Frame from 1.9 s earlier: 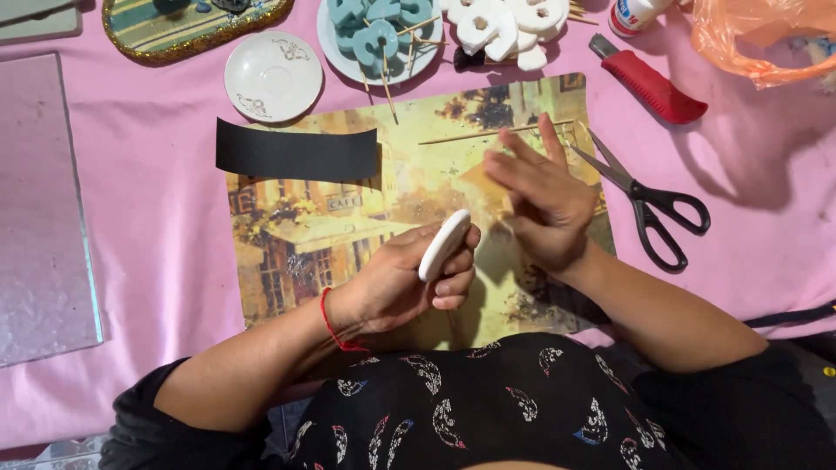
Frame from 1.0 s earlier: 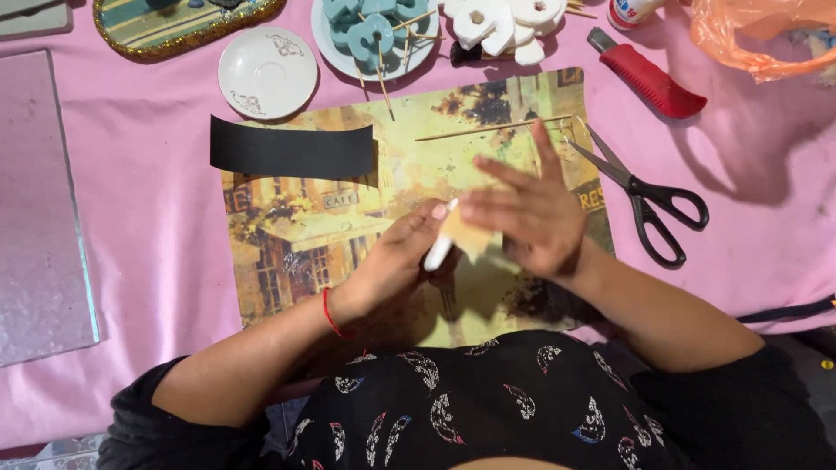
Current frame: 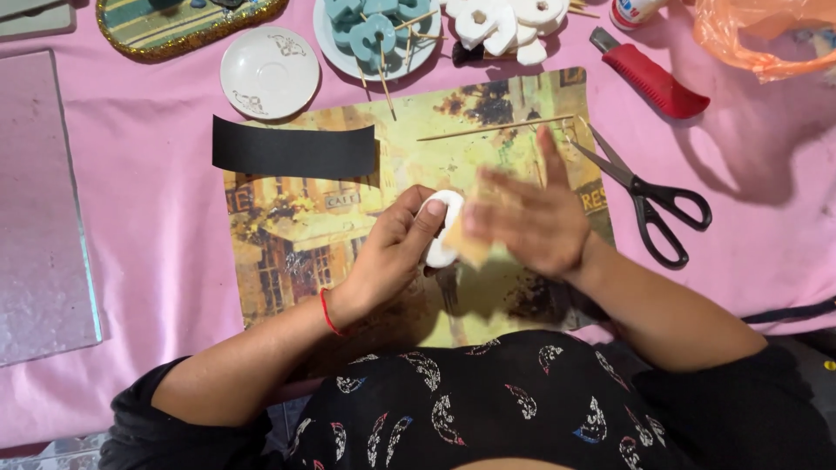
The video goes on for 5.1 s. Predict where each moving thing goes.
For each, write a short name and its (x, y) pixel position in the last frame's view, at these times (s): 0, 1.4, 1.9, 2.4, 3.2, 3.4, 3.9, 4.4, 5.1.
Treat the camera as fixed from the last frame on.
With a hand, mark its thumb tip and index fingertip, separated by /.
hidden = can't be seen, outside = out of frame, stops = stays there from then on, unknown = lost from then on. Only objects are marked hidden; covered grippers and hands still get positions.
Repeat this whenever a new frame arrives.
white foam number zero: (443, 228) (428, 231) (437, 235) (443, 236) (437, 226) (446, 229) (439, 233) (444, 230) (429, 212)
small piece of sandpaper: (470, 238) (505, 163) (495, 163) (488, 181) (468, 211) (488, 193) (459, 231) (486, 180) (493, 181)
left hand: (434, 199)/(452, 213) (426, 202)/(445, 215) (421, 204)/(477, 208) (454, 230)/(453, 216) (457, 234)/(455, 213) (461, 236)/(459, 214) (461, 242)/(459, 217) (457, 234)/(456, 213) (447, 215)/(435, 205)
right hand: (479, 213)/(459, 221) (497, 165)/(490, 153) (498, 171)/(496, 151) (505, 188)/(482, 178) (491, 205)/(464, 195) (516, 203)/(483, 185) (479, 220)/(454, 220) (515, 173)/(484, 170) (490, 185)/(497, 174)

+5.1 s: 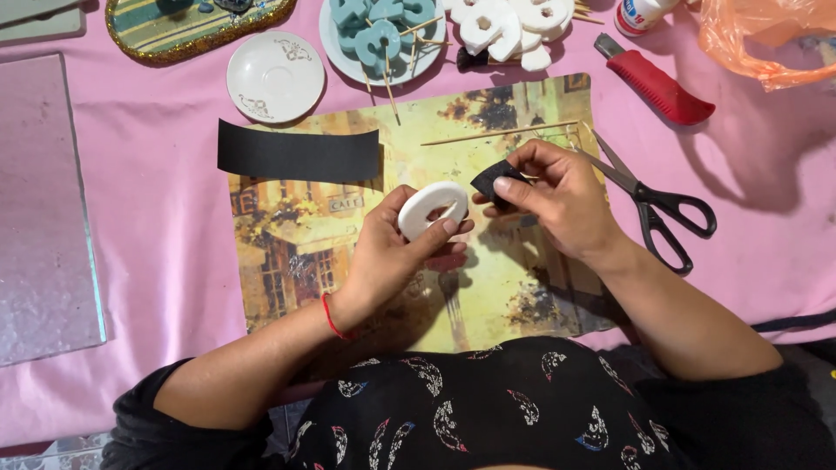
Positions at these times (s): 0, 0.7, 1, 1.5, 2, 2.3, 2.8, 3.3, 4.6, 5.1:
small piece of sandpaper: (498, 181) (469, 231) (467, 214) (469, 213) (462, 212) (458, 213) (466, 208) (461, 209) (455, 223) (457, 218)
left hand: (452, 216)/(440, 205) (448, 230)/(449, 173) (448, 231)/(447, 177) (444, 227)/(443, 177) (446, 229)/(443, 177) (445, 231)/(442, 176) (448, 236)/(449, 178) (448, 237)/(449, 175) (441, 243)/(440, 170) (446, 242)/(442, 169)
right hand: (495, 186)/(502, 174) (464, 210)/(452, 205) (468, 207)/(462, 203) (468, 207)/(463, 204) (463, 209)/(460, 205) (464, 209)/(459, 208) (466, 204)/(461, 208) (465, 205)/(459, 208) (461, 216)/(455, 219) (461, 212)/(455, 218)

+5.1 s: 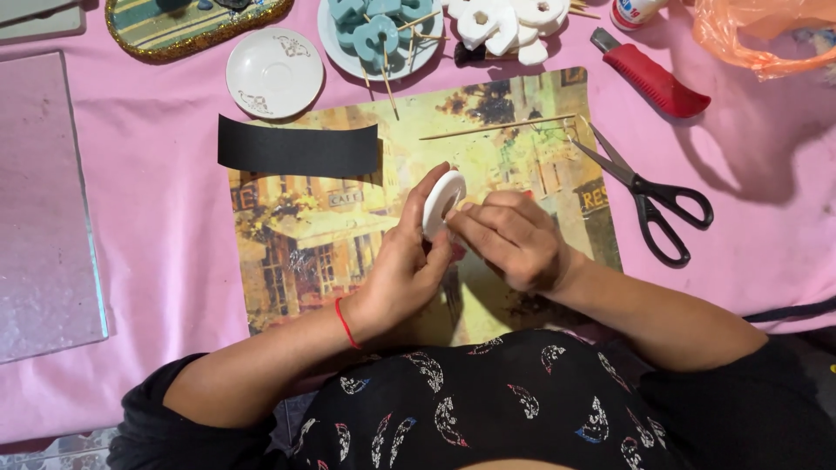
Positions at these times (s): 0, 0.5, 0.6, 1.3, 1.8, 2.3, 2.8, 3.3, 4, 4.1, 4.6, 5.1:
small piece of sandpaper: (456, 213) (459, 209) (459, 209) (461, 208) (462, 204) (461, 211) (502, 193) (473, 197) (464, 212) (474, 194) (527, 170) (517, 197)
left hand: (445, 238)/(441, 164) (445, 238)/(442, 162) (444, 237)/(443, 161) (446, 238)/(444, 165) (448, 237)/(446, 164) (448, 236)/(447, 163) (446, 233)/(442, 163) (448, 233)/(448, 171) (446, 231)/(445, 168) (446, 233)/(446, 171) (449, 226)/(441, 194) (439, 208)/(428, 175)
right hand: (459, 207)/(454, 214) (464, 205)/(456, 212) (465, 203)/(459, 210) (468, 204)/(461, 209) (464, 204)/(460, 210) (471, 208)/(462, 212) (495, 179)/(490, 179) (467, 201)/(460, 204) (470, 209)/(461, 207) (473, 198)/(466, 199) (518, 154)/(504, 155) (489, 187)/(487, 181)

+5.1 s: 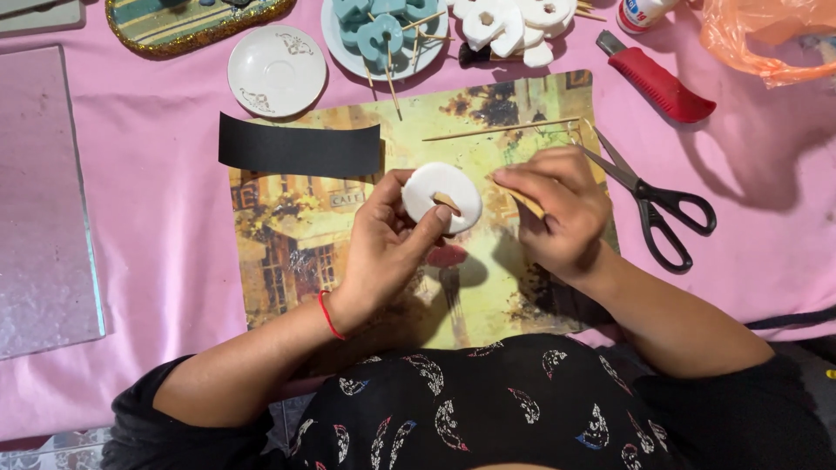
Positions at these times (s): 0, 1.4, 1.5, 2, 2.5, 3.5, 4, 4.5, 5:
white foam number zero: (441, 198) (455, 213) (454, 213) (451, 216) (451, 211) (450, 203) (450, 205) stops
small piece of sandpaper: (521, 198) (476, 209) (474, 209) (461, 223) (464, 208) (468, 200) stops
left hand: (443, 209)/(432, 175) (462, 253)/(449, 171) (463, 255)/(453, 171) (455, 249)/(455, 164) (449, 253)/(459, 167) (448, 241)/(468, 156) stops
right hand: (494, 188)/(491, 182) (477, 205)/(466, 201) (479, 206)/(466, 203) (463, 226)/(459, 224) (449, 231)/(457, 225) (457, 217)/(458, 214) (460, 208)/(461, 209) stops

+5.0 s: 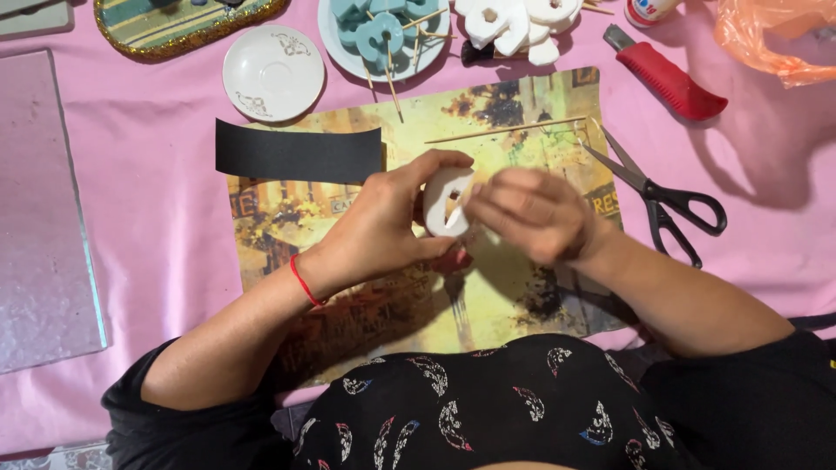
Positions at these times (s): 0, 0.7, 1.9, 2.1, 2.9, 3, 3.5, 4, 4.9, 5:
white foam number zero: (451, 202) (450, 202) (443, 192) (444, 184) (442, 210) (441, 211) (449, 220) (445, 214) stops
small piece of sandpaper: (470, 191) (491, 161) (477, 185) (486, 182) (470, 197) (472, 196) (482, 199) (473, 190) (473, 206) (470, 203)
left hand: (449, 238)/(468, 154) (446, 237)/(467, 157) (436, 219)/(446, 137) (441, 209)/(449, 160) (443, 232)/(466, 177) (442, 233)/(466, 177) (444, 240)/(476, 175) stops
right hand: (462, 200)/(462, 203) (474, 180)/(479, 179) (492, 180)/(472, 188) (493, 187)/(480, 182) (461, 203)/(461, 205) (459, 203)/(461, 207) (477, 203)/(477, 205) (463, 204)/(465, 202) stops

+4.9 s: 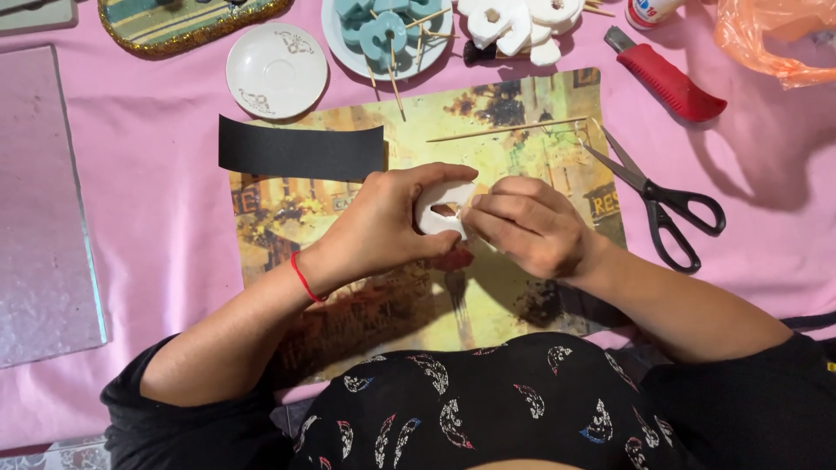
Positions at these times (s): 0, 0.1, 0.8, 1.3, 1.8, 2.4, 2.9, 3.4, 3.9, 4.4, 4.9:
white foam number zero: (447, 210) (446, 210) (448, 192) (455, 183) (456, 185) (457, 187) (455, 184) (463, 194) (448, 170) (457, 203) (455, 205)
small piece of sandpaper: (474, 204) (471, 201) (493, 174) (476, 208) (476, 215) (472, 219) (471, 221) (517, 160) (490, 196) stops
left hand: (451, 239)/(473, 176) (450, 237)/(473, 174) (457, 219)/(467, 144) (470, 208)/(457, 143) (462, 216)/(456, 146) (456, 217)/(456, 147) (453, 217)/(457, 146) (476, 220)/(486, 142) (460, 172)/(460, 168) (467, 208)/(474, 198) (462, 208)/(468, 206)
right hand: (466, 207)/(465, 208) (470, 203)/(468, 203) (491, 180)/(487, 178) (474, 185)/(467, 185) (456, 205)/(464, 191) (462, 201)/(460, 196) (468, 195)/(453, 200) (510, 160)/(505, 160) (499, 187)/(494, 185) (486, 195)/(483, 195) (489, 189)/(485, 187)

